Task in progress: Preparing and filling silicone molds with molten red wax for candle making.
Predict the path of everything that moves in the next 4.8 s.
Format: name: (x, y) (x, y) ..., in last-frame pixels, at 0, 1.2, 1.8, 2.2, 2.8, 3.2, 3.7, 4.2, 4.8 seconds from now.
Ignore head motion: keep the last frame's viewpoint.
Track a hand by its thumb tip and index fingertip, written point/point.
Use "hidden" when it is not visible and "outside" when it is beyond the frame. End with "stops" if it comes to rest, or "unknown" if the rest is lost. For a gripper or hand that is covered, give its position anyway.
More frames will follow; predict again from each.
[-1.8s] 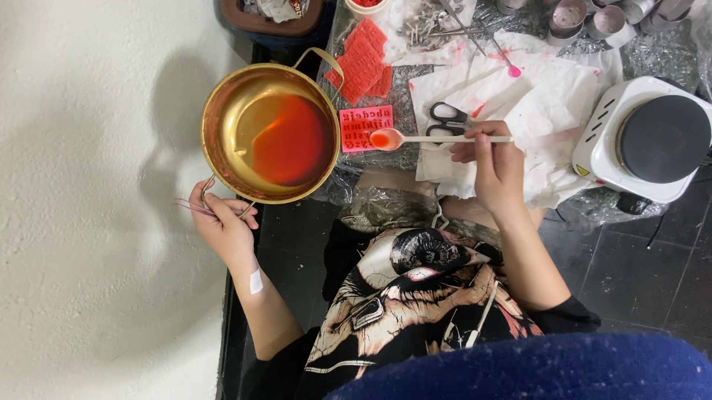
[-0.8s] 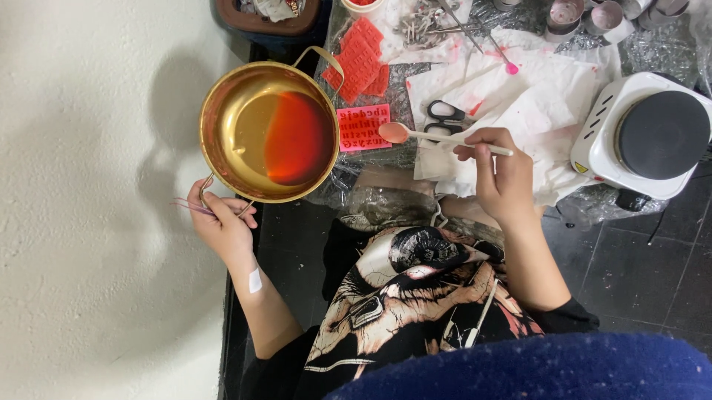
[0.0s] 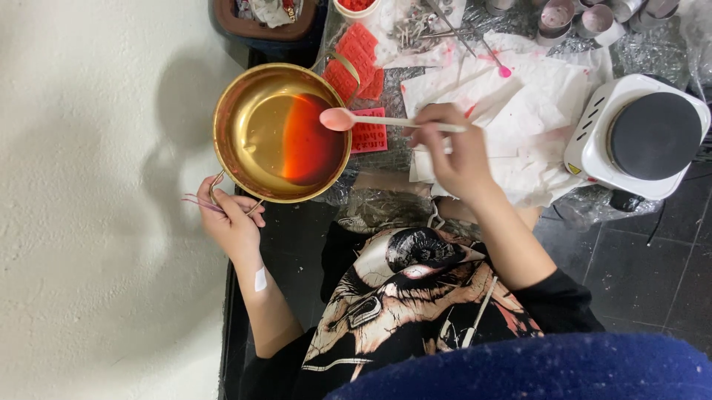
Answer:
gold two-handled pot: (283, 133) (266, 133) (261, 135) (263, 134) (262, 134) (263, 133) (268, 132) stops
long white plastic spoon: (393, 122) (439, 115) (423, 113) (447, 110) (450, 132) (451, 137) (437, 140) (442, 138) (421, 143)
purple tweezers: (204, 202) (194, 210) (190, 213) (192, 212) (190, 211) (191, 210) (197, 209) stops
left hand: (218, 189)/(220, 177) (208, 194)/(211, 182) (204, 197)/(207, 184) (205, 195)/(207, 182) (204, 196)/(207, 181) (204, 194)/(208, 181) (208, 193)/(212, 179) stops
right hand: (429, 119)/(425, 116) (482, 107)/(471, 109) (461, 104)/(452, 106) (486, 105)/(477, 107) (488, 126)/(479, 128) (487, 134)/(480, 135) (471, 136)/(466, 135) (474, 137)/(468, 136) (455, 140)/(450, 139)

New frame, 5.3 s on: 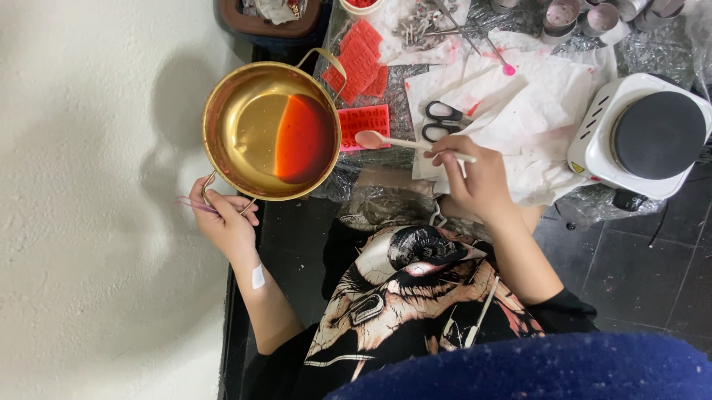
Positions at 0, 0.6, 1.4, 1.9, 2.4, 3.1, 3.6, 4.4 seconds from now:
gold two-handled pot: (271, 131) (269, 130) (276, 117) (340, 90) (515, 99) (688, 139) outside outside
long white plastic spoon: (415, 146) (406, 143) (525, 124) (562, 143) (664, 197) (709, 217) outside outside
purple tweezers: (198, 204) (197, 205) (193, 193) (221, 148) (381, 103) (506, 117) (601, 128) hidden
left hand: (210, 189)/(214, 176) (207, 189)/(211, 177) (208, 177)/(211, 163) (244, 137)/(250, 122) (401, 101)/(408, 87) (580, 119)/(583, 103) (635, 129)/(621, 108) (522, 156)/(528, 148)
right hand: (446, 149)/(443, 144) (431, 152)/(426, 146) (595, 137)/(569, 138) (649, 172)/(618, 165) outside outside outside outside

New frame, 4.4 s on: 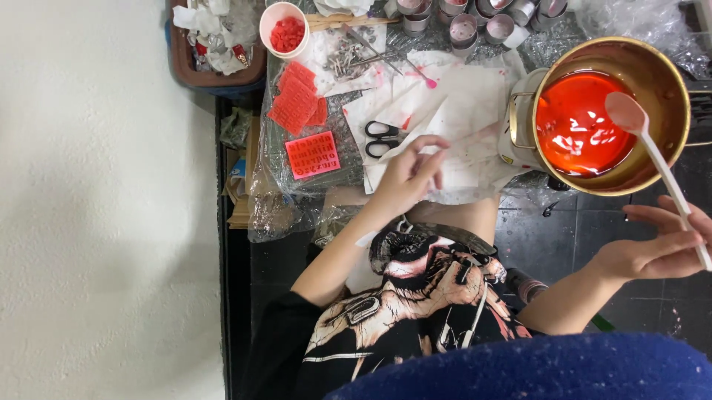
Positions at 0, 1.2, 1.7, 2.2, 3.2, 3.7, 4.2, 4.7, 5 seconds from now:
gold two-handled pot: (612, 117) (612, 117) (612, 117) (612, 117) (612, 117) (612, 117) (612, 117) (622, 128) (627, 121)
long white plastic spoon: (665, 176) (659, 177) (666, 182) (663, 198) (654, 194) (653, 194) (654, 198) (657, 201) (670, 203)
purple tweezers: hidden (333, 84) (303, 114) (298, 112) (396, 146) (331, 107) (358, 99) (508, 143) (504, 120)
black-handled scissors: (386, 138) (386, 138) (386, 138) (386, 138) (417, 143) (366, 87) (410, 85) stops
red wax sheet: (294, 107) (354, 106) (365, 96) stops
red wax sheet: (298, 77) hidden (317, 119) (323, 110) (358, 112) stops
left hand: (443, 156)/(449, 147) (348, 94)/(342, 76) (311, 127)/(295, 110) (310, 111)/(296, 102) (398, 161)/(392, 132) (344, 109)/(321, 95) (363, 97)/(350, 87) (514, 155)/(522, 120) (511, 131)/(531, 93)
right hand: (694, 237)/(688, 209) (693, 247)/(691, 214) (697, 248)/(697, 220) (704, 249)/(700, 229) (694, 244)/(690, 226) (692, 246)/(685, 228) (691, 244)/(685, 231) (682, 251)/(682, 236) (695, 258)/(693, 241)

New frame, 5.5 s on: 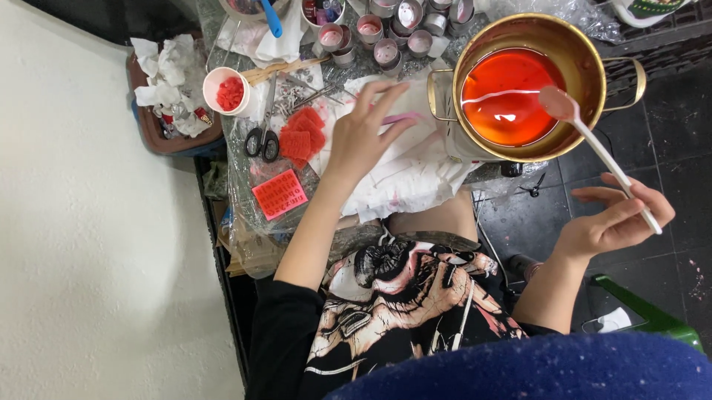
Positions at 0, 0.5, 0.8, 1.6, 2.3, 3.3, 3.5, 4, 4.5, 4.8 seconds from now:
long white plastic spoon: (603, 154) (591, 152) (597, 152) (580, 163) stops
purple tweezers: (400, 119) (391, 166) (376, 149) (370, 106) hidden hidden hidden hidden hidden hidden
small pink spoon: (363, 102) (363, 102) (363, 102) (363, 102) (362, 97) (319, 88) (309, 86) stops
white paper towel: (406, 153) (406, 153) (406, 153) (406, 153) (406, 153) (406, 153) (406, 153) (395, 113) stops
left hand: (416, 125)/(406, 85) (402, 177)/(402, 167) (390, 149)/(381, 145) (363, 109)/(367, 99) (351, 93)/(353, 88) (304, 86)/(311, 72) (383, 150)/(366, 122) (409, 154)/(423, 131) (406, 155)/(410, 139) (394, 144)/(392, 137)
right hand: (639, 206)/(637, 189) (633, 206)/(632, 185) (633, 203)/(631, 184) (630, 207)/(622, 192) (622, 198)/(614, 186) stops

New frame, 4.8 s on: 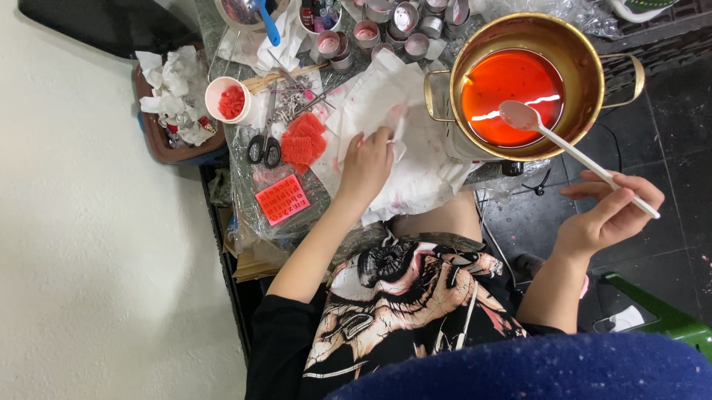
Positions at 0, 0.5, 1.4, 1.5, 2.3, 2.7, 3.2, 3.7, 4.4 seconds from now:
white paper towel: (389, 117) (386, 117) (381, 120) (380, 118) (390, 117) (384, 108) (366, 39) (354, 134) (374, 155)
left hand: (391, 145)/(389, 137) (405, 162)/(396, 139) (411, 187)/(392, 156) (396, 160)/(388, 152) (369, 121)/(371, 118) (358, 82)/(356, 71) (329, 44)/(330, 27) (355, 114)/(365, 113) (362, 124)/(357, 117)

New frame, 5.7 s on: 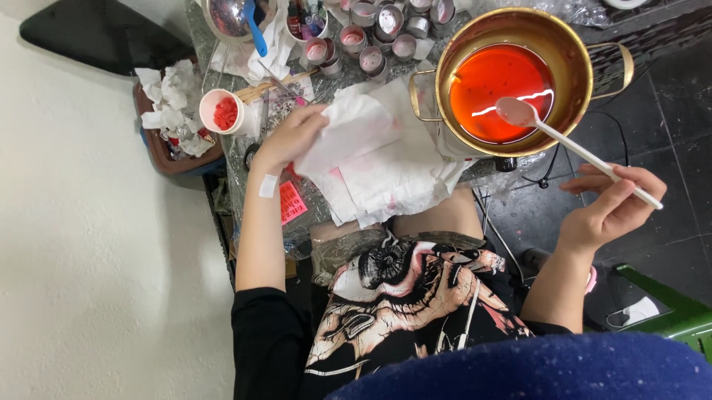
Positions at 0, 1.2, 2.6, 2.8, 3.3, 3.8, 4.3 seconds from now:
long white plastic spoon: (577, 150) (556, 129) (556, 129) (556, 129) (556, 129) (553, 129) (560, 128)
white paper towel: (348, 133) (293, 140) (367, 162) (366, 159) (375, 150) (384, 155) (384, 155)
left hand: (327, 119)/(336, 112) (267, 130)/(279, 116) (355, 136)/(357, 136) (358, 124)/(352, 122) (393, 166)/(380, 129) (403, 163)/(388, 122) (403, 173)/(393, 130)
right hand: (631, 182)/(618, 172) (370, 135)/(358, 113) (406, 180)/(405, 163) (400, 179)/(400, 168) (406, 191)/(423, 199) (588, 150)/(580, 147) (598, 157)/(589, 160)

